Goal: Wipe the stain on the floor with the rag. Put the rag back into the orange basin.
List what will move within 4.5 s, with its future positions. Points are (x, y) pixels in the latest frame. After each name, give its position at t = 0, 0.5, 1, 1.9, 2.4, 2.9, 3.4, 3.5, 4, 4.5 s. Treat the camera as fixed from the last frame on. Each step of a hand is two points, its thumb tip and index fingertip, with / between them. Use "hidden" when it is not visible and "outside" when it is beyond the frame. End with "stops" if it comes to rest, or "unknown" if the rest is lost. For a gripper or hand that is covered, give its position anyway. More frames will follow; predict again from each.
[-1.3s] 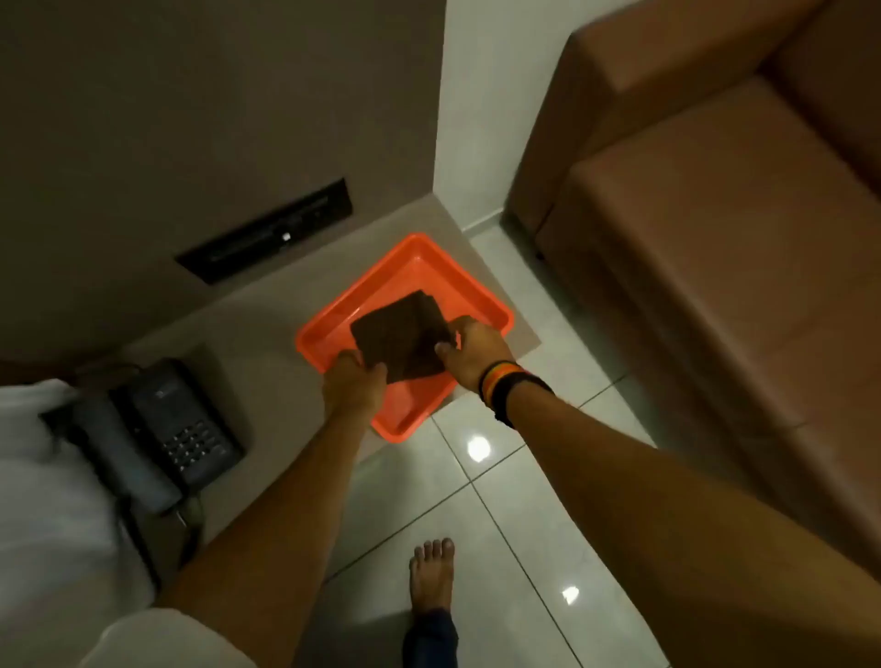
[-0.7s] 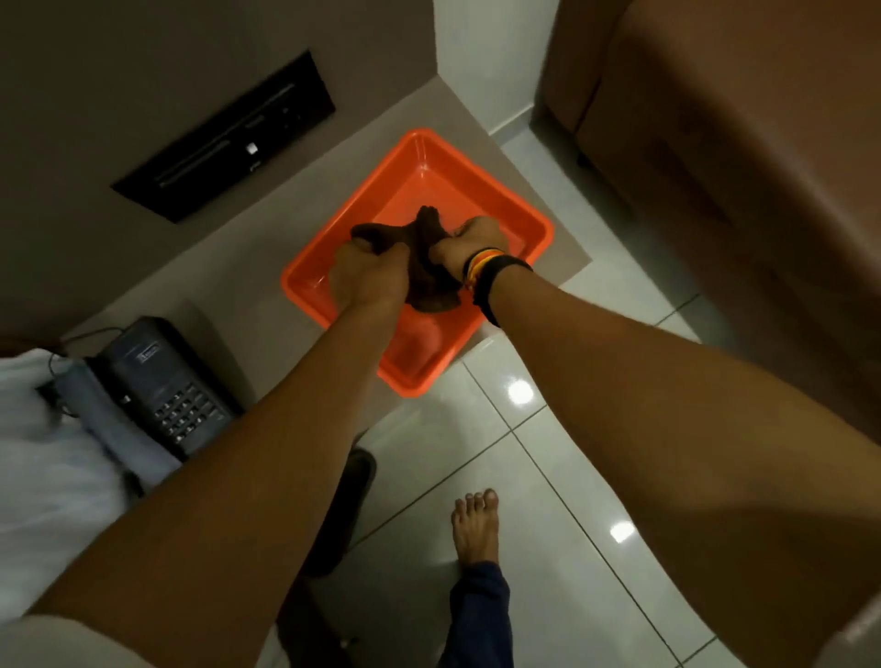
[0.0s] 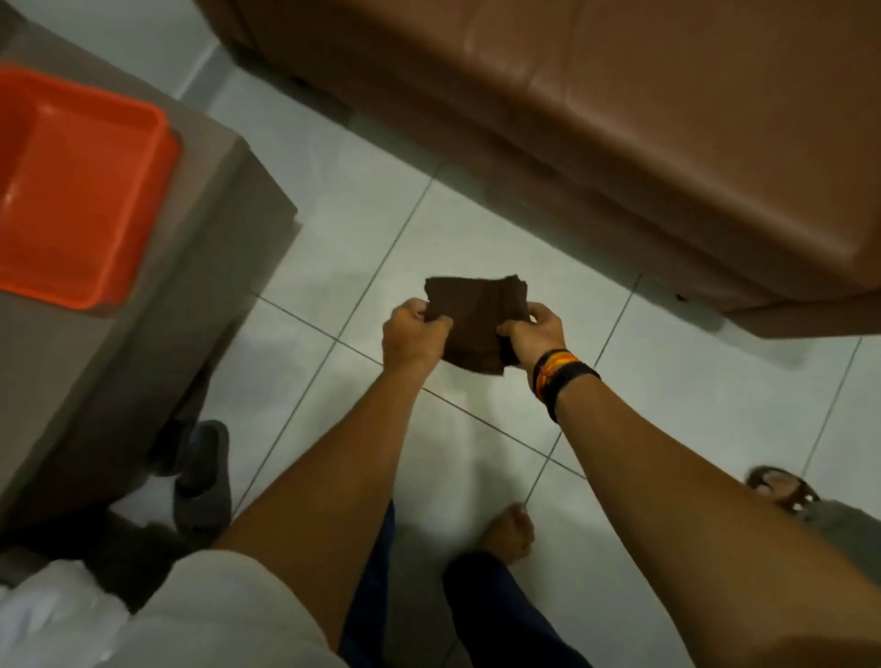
dark brown rag: (475, 321) (499, 384) (468, 347) (525, 336) (513, 336) (463, 349) (456, 382) (466, 400) (460, 407) (250, 255)
left hand: (450, 320)/(442, 319) (452, 398)/(442, 369) (419, 391)/(401, 317) (416, 376)/(396, 304) (416, 376)/(395, 303) (414, 377)/(396, 304) (399, 369)/(400, 311) (405, 373)/(405, 339) (444, 400)/(435, 399) (205, 256)/(200, 251)
right hand: (500, 333)/(504, 309) (509, 395)/(543, 381) (446, 352)/(471, 333) (511, 326)/(540, 321) (497, 334)/(521, 318) (450, 358)/(459, 331) (438, 386)/(458, 363) (456, 398)/(485, 386) (468, 414)/(473, 409) (277, 253)/(277, 231)

